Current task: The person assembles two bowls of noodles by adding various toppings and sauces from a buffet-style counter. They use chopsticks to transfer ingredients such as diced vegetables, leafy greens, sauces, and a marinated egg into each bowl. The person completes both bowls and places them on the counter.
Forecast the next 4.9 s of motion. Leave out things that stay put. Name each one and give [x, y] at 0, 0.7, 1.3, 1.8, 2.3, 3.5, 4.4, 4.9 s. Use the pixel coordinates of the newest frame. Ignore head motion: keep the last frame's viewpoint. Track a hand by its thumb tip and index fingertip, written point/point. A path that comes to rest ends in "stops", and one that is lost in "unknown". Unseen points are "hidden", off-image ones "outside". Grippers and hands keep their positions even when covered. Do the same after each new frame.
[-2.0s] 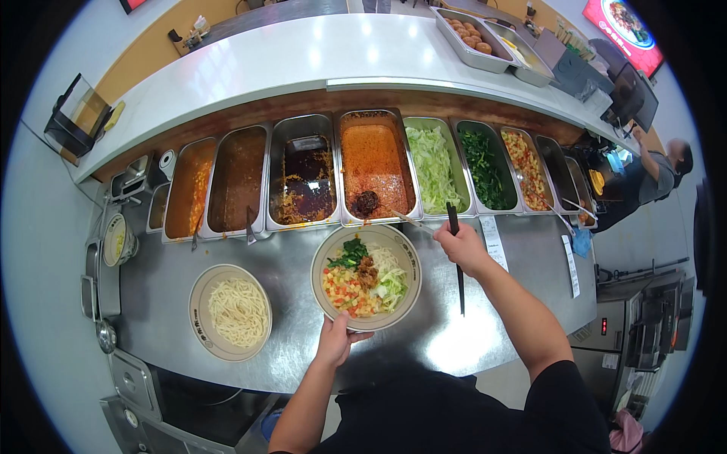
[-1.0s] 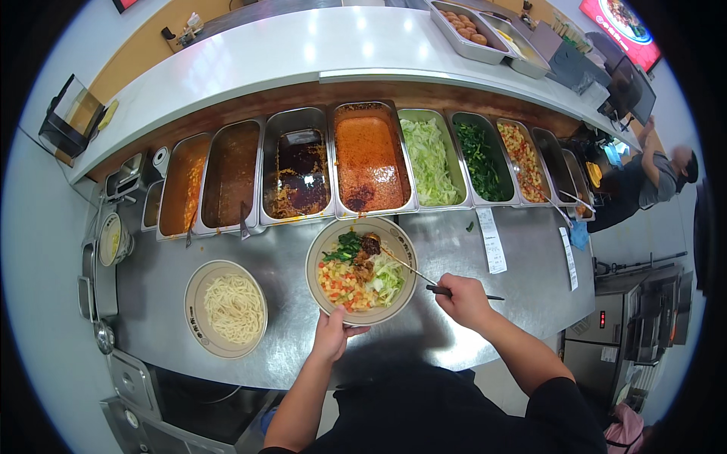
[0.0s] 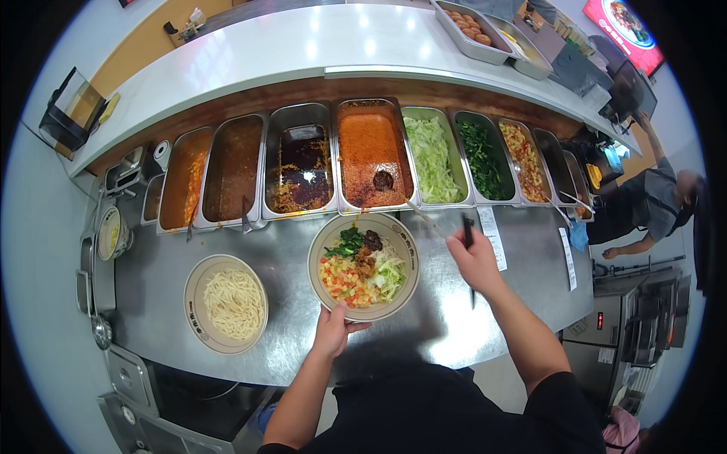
patterned noodle bowl: [363, 267] [362, 268] [363, 268] [363, 268] [367, 277] [401, 286] [393, 296] [393, 296]
small metal sauce ladle: [413, 208] [406, 190] [404, 204] [411, 254] [404, 191] stops
pair of long black chopsticks: [470, 261] [453, 231] [466, 263] [467, 296] [465, 259] [392, 232] stops
left hand: [342, 301]/[346, 290] [343, 303]/[342, 290] [342, 301]/[345, 290] [346, 304]/[344, 288] [351, 321]/[352, 300] [406, 327]/[397, 315] [400, 335]/[391, 325] [399, 335]/[391, 325]
right hand: [449, 244]/[454, 251] [433, 226]/[439, 229] [446, 232]/[451, 238] [444, 287]/[452, 288] [456, 222]/[455, 235] [591, 187]/[589, 187] [596, 191]/[594, 189] [584, 181]/[585, 180]

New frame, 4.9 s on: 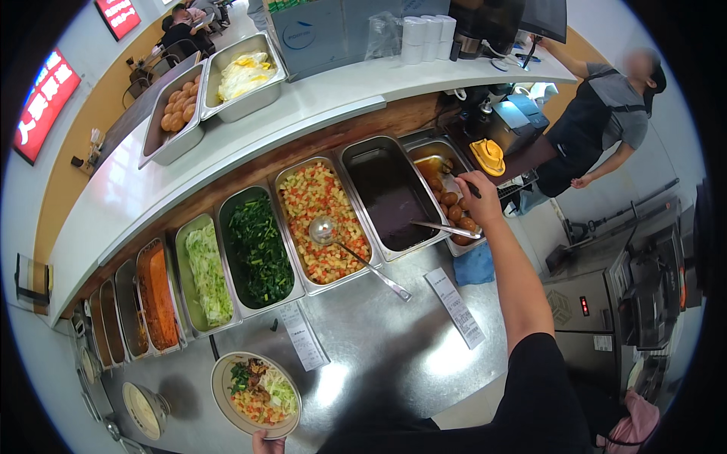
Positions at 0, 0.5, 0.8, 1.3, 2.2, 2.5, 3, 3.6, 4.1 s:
pair of long black chopsticks: [465, 182] [482, 175] [475, 206] [453, 193] [401, 186] [409, 187] [418, 187] [421, 186] [411, 183]
brown marinated egg: [445, 167] hidden hidden hidden hidden hidden hidden [383, 190] [373, 187]
right hand: [460, 181]/[462, 178] [501, 172]/[496, 177] [503, 198]/[494, 199] [450, 182]/[443, 178] [394, 178]/[394, 180] [407, 175]/[404, 177] [426, 171]/[422, 177] [433, 167]/[425, 177] [418, 164]/[414, 175]

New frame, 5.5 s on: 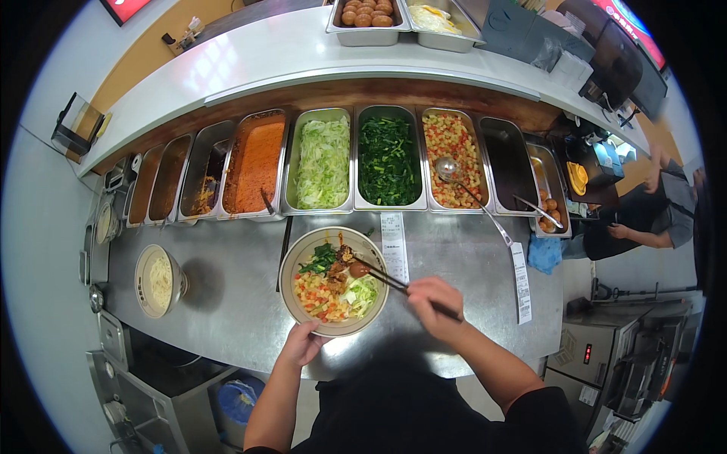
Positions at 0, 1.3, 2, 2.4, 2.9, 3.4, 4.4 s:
patterned noodle bowl: [334, 281] [220, 48] [234, 45] stops
patterned noodle bowl: [159, 281] [159, 281] [159, 281] [159, 281] [163, 281] [289, 325] [405, 291]
pair of long black chopsticks: [407, 289] [504, 334] [473, 313] [447, 291] [453, 298] [539, 274] [508, 231]
long narrow paper receipt: [520, 283] [520, 283] [449, 268] [421, 248] [424, 258] stops
left hand: [315, 322]/[324, 310] [209, 69]/[228, 72] [270, 173]/[268, 165] [203, 326]/[212, 323] [178, 307]/[180, 295] [277, 366]/[283, 348] [378, 330]/[380, 308]
right hand: [413, 298]/[414, 291] [485, 311]/[491, 314] [445, 294]/[458, 281] [418, 272]/[427, 266] [448, 280]/[447, 279] [546, 238]/[538, 246] [493, 228]/[496, 230]

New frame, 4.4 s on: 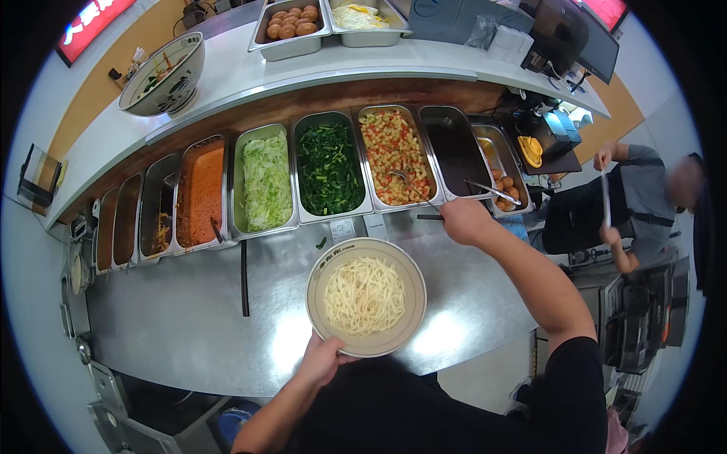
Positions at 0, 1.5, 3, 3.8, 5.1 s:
patterned noodle bowl: [366, 297] [332, 281] [280, 277] stops
pair of long black chopsticks: [466, 219] [431, 325] [366, 176] [381, 189] [387, 194]
large steel serving ladle: [423, 195] [348, 289] [426, 200] stops
left hand: [346, 340]/[345, 317] [319, 325]/[317, 302] [262, 312]/[286, 304] stops
right hand: [449, 218]/[453, 220] [405, 327]/[406, 331] [380, 158]/[374, 168] [403, 170]/[394, 180] [402, 177]/[389, 184]

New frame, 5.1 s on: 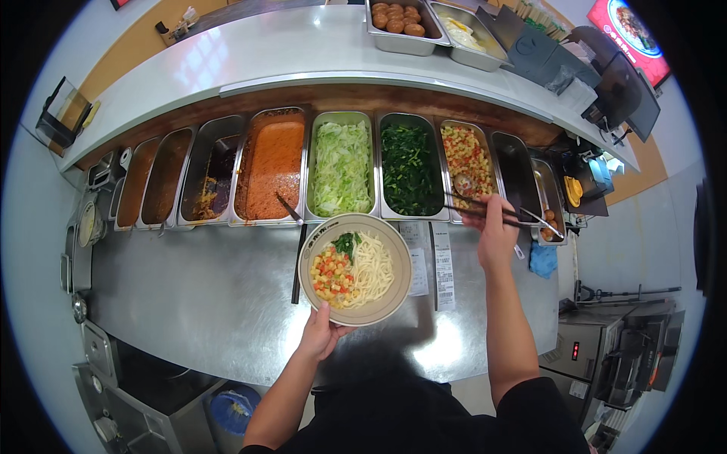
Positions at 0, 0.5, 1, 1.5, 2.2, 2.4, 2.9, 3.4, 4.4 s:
patterned noodle bowl: [354, 269] [355, 269] [358, 269] [351, 273] [348, 276] [347, 274] [348, 273] [348, 269] [268, 323]
pair of long black chopsticks: [477, 209] [470, 207] [420, 243] [382, 194] [408, 187] [420, 185] [431, 188] [438, 276] [316, 202]
left hand: [323, 300]/[343, 295] [325, 300]/[342, 294] [327, 299]/[343, 292] [323, 307]/[326, 294] [317, 308]/[326, 297] [317, 307]/[327, 297] [318, 303]/[329, 293] [324, 305]/[327, 289] [254, 361]/[262, 347]
right hand: [494, 197]/[479, 199] [487, 195]/[475, 200] [446, 228]/[433, 236] [388, 181]/[383, 182] [438, 172]/[425, 181] [451, 170]/[436, 178] [464, 177]/[447, 183] [464, 255]/[449, 265] [295, 208]/[313, 203]

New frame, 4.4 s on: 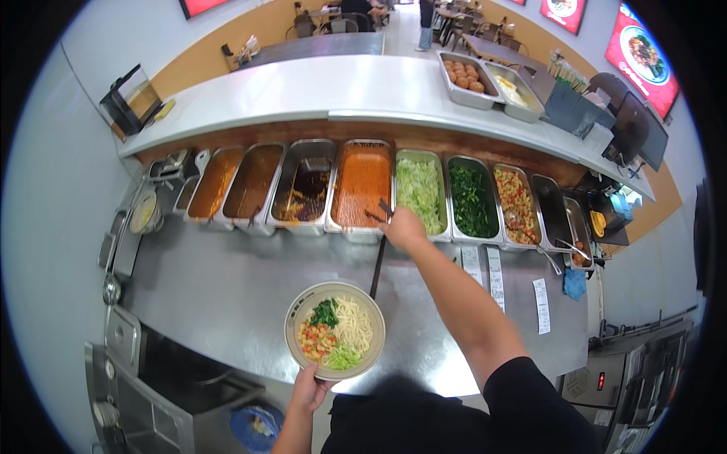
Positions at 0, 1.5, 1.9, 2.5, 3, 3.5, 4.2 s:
patterned noodle bowl: [334, 330] [314, 279] [303, 279] stops
small metal sauce ladle: [376, 218] [341, 198] [307, 208] [315, 214] [313, 214] [317, 234] [316, 272]
pair of long black chopsticks: [398, 221] [392, 246] [362, 204] [371, 242] [373, 247] [385, 264] [372, 308]
left hand: [315, 365]/[324, 354] [293, 310]/[298, 298] [278, 306]/[286, 298] stops
right hand: [380, 225]/[394, 223] [372, 218]/[377, 224] [328, 214]/[332, 209] [346, 220]/[352, 223] [351, 221]/[360, 223] [363, 251]/[373, 255] [357, 307]/[362, 303]

